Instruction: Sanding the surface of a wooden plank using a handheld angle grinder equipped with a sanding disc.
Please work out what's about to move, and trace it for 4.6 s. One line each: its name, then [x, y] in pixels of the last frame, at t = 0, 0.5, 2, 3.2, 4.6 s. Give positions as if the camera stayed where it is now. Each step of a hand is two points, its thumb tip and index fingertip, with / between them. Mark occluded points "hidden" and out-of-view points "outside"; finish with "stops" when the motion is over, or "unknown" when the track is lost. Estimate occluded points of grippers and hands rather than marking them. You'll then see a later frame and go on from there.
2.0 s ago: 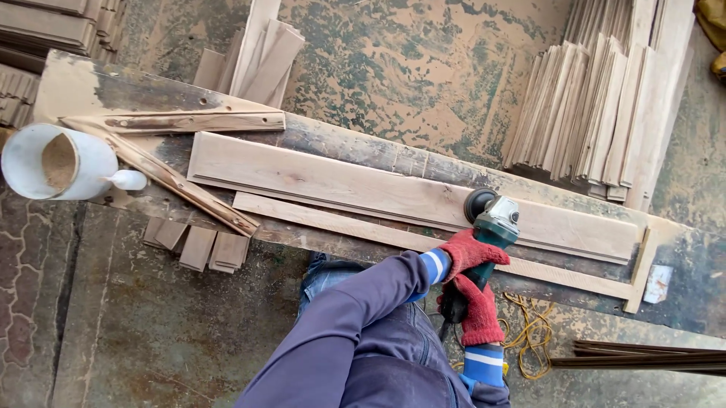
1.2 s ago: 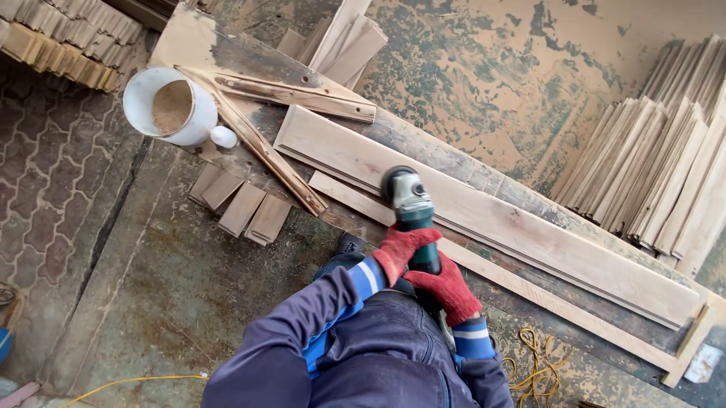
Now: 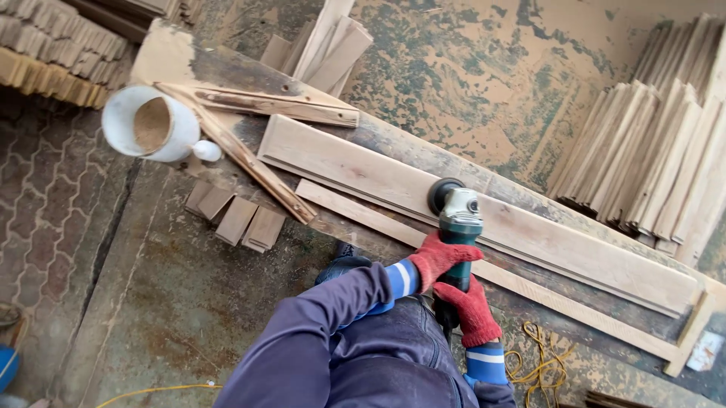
teal angle grinder with sanding disc: [458, 240] [477, 253] [541, 273] [355, 206] [377, 217]
left hand: [475, 254]/[470, 245] [493, 270]/[487, 258] [563, 295]/[550, 282] [378, 205]/[368, 203] [402, 219]/[387, 213]
right hand: [441, 290]/[442, 282] [452, 297]/[454, 291] [510, 317]/[510, 309] [343, 257]/[360, 236] [365, 267]/[382, 250]

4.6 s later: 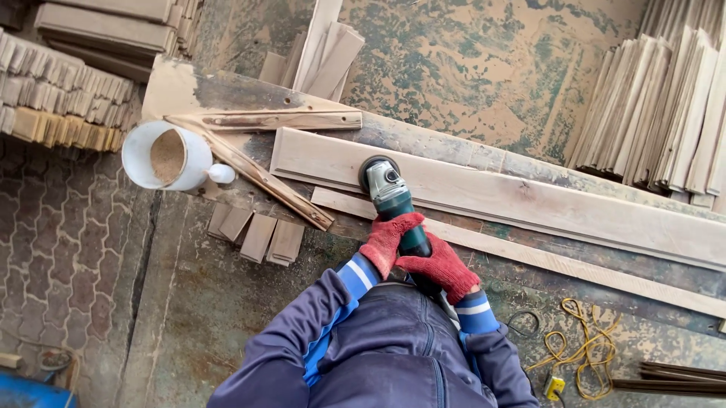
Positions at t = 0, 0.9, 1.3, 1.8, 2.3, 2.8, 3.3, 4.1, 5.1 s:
teal angle grinder with sanding disc: [398, 214] [711, 340] outside outside [522, 248] [405, 213] [467, 234] [516, 260] [378, 209]
long wide pale wooden plank: [499, 196] [497, 200] [503, 208] [513, 216] stops
left hand: [423, 214]/[407, 210] [631, 241]/[631, 216] [651, 247]/[646, 214] [668, 268]/[663, 252] [550, 266]/[538, 253] [429, 222]/[420, 215] [491, 247]/[476, 233] [535, 278]/[530, 263] [400, 217]/[396, 211]
right hand: [391, 265]/[406, 247] [686, 366]/[674, 334] [722, 397]/[704, 363] [705, 347]/[685, 314] [516, 294]/[514, 265] [385, 266]/[403, 245] [445, 282]/[461, 263] [492, 307]/[498, 287] [358, 257]/[376, 235]

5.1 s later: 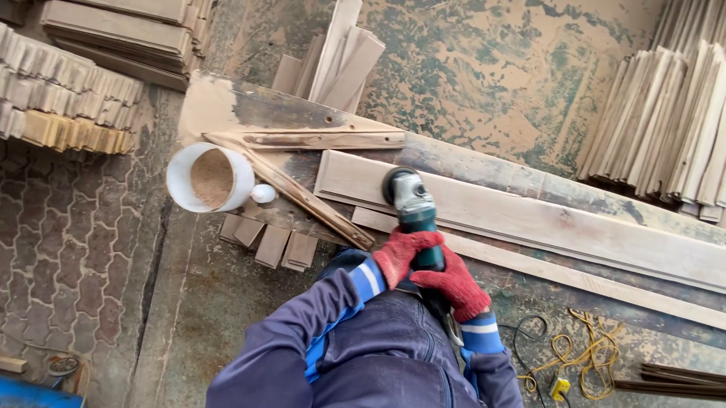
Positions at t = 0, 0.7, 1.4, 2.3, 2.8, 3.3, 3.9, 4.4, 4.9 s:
teal angle grinder with sanding disc: [419, 228] [466, 242] [536, 256] outside outside outside outside [641, 396] [637, 394]
long wide pale wooden plank: [533, 223] [533, 223] [533, 223] [533, 215] [688, 232] outside [467, 190] [479, 184] [483, 187]
left hand: [440, 236]/[433, 227] [490, 260]/[480, 245] [556, 287]/[545, 263] [557, 258]/[574, 221] outside/[724, 269] outside [496, 219]/[488, 195] [504, 193]/[506, 216] [547, 211]/[549, 173]
right hand: [405, 280]/[418, 255] [442, 281]/[454, 266] [491, 288]/[503, 274] outside outside outside outside/[616, 391] outside/[607, 375] outside/[607, 375]

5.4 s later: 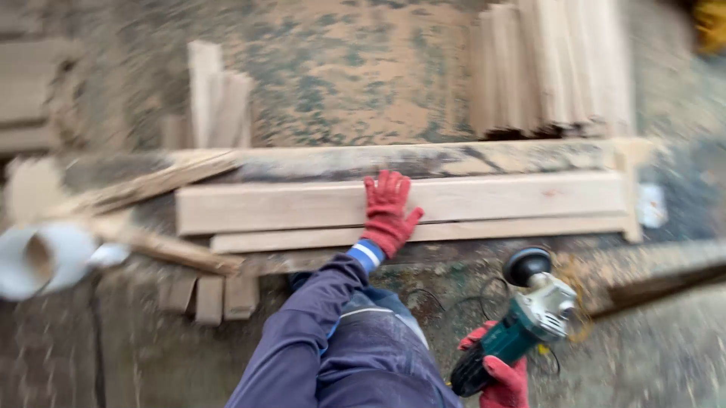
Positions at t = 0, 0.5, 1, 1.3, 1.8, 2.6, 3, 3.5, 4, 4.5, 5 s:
teal angle grinder with sanding disc: [513, 330] [404, 288] [279, 282] [304, 272] [329, 268] [250, 266] [190, 269] [273, 263] [275, 265] [258, 266] [344, 271]
long wide pale wooden plank: [403, 202] [405, 214] [400, 217] stops
left hand: [419, 211]/[405, 178] [196, 249]/[178, 245] [258, 305]/[279, 280] [298, 295]/[310, 273] [325, 288]/[338, 266] [247, 281]/[257, 268] [205, 268]/[212, 266] [269, 274]/[280, 264] [274, 274]/[282, 264] [277, 270]/[278, 262] [342, 285]/[355, 275]
right hand: [487, 368]/[489, 326] [384, 335]/[389, 292] [294, 322]/[299, 294] [309, 336]/[315, 316] [330, 325]/[336, 307] [251, 327]/[260, 312] [185, 330]/[211, 302] [272, 320]/[282, 305] [277, 321]/[288, 306] [249, 325]/[270, 304] [328, 321]/[333, 308]

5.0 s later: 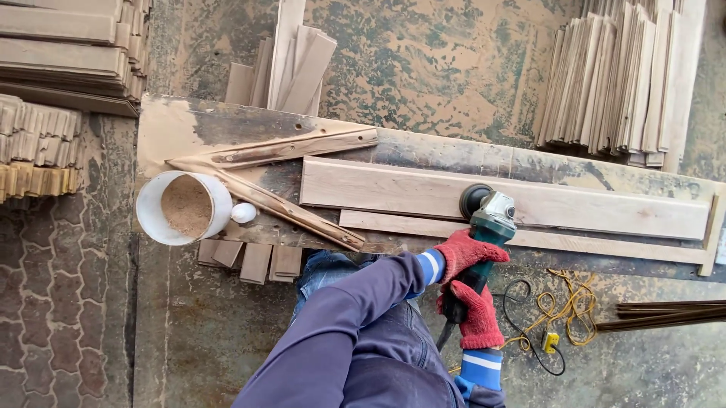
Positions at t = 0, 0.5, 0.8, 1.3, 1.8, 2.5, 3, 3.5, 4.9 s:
teal angle grinder with sanding disc: [484, 244] [395, 217] [338, 213] [394, 217] [424, 226] [363, 228] [343, 233] [340, 223] [340, 223]
left hand: [502, 256]/[494, 249] [409, 225]/[407, 219] [355, 214]/[350, 207] [405, 225]/[407, 215] [434, 239]/[433, 229] [380, 236]/[377, 229] [360, 238]/[357, 233] [356, 228]/[352, 219] [363, 229]/[356, 225]
right hand: [457, 288]/[454, 278] [390, 273]/[393, 263] [342, 269]/[353, 254] [388, 270]/[390, 257] [412, 276]/[411, 267] [371, 281]/[375, 265] [358, 284]/[361, 263] [354, 274]/[358, 261] [348, 274]/[360, 258]

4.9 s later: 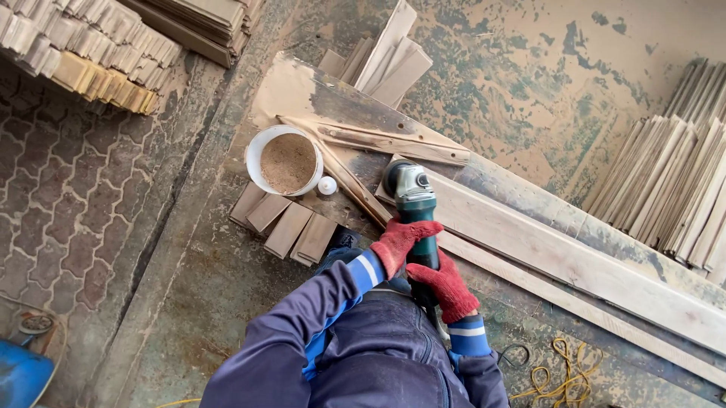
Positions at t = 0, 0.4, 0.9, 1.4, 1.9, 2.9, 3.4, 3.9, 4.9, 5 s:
teal angle grinder with sanding disc: [417, 220] [481, 244] [441, 237] [501, 263] [443, 255] [436, 241] [506, 264] [485, 256] [467, 234] [444, 227]
left hand: [445, 232]/[434, 227] [507, 259]/[493, 243] [467, 249]/[455, 237] [520, 278]/[510, 267] [462, 271]/[457, 261] [461, 256]/[446, 244] [528, 278]/[517, 268] [510, 269]/[501, 261] [490, 245]/[477, 234] [468, 238]/[454, 227]
right hand: [407, 270]/[418, 259] [457, 278]/[460, 279] [423, 280]/[433, 273] [474, 297]/[466, 293] [425, 306]/[429, 290] [424, 288]/[435, 281] [478, 299]/[475, 295] [470, 302]/[469, 289] [443, 277]/[450, 270] [422, 270]/[433, 261]

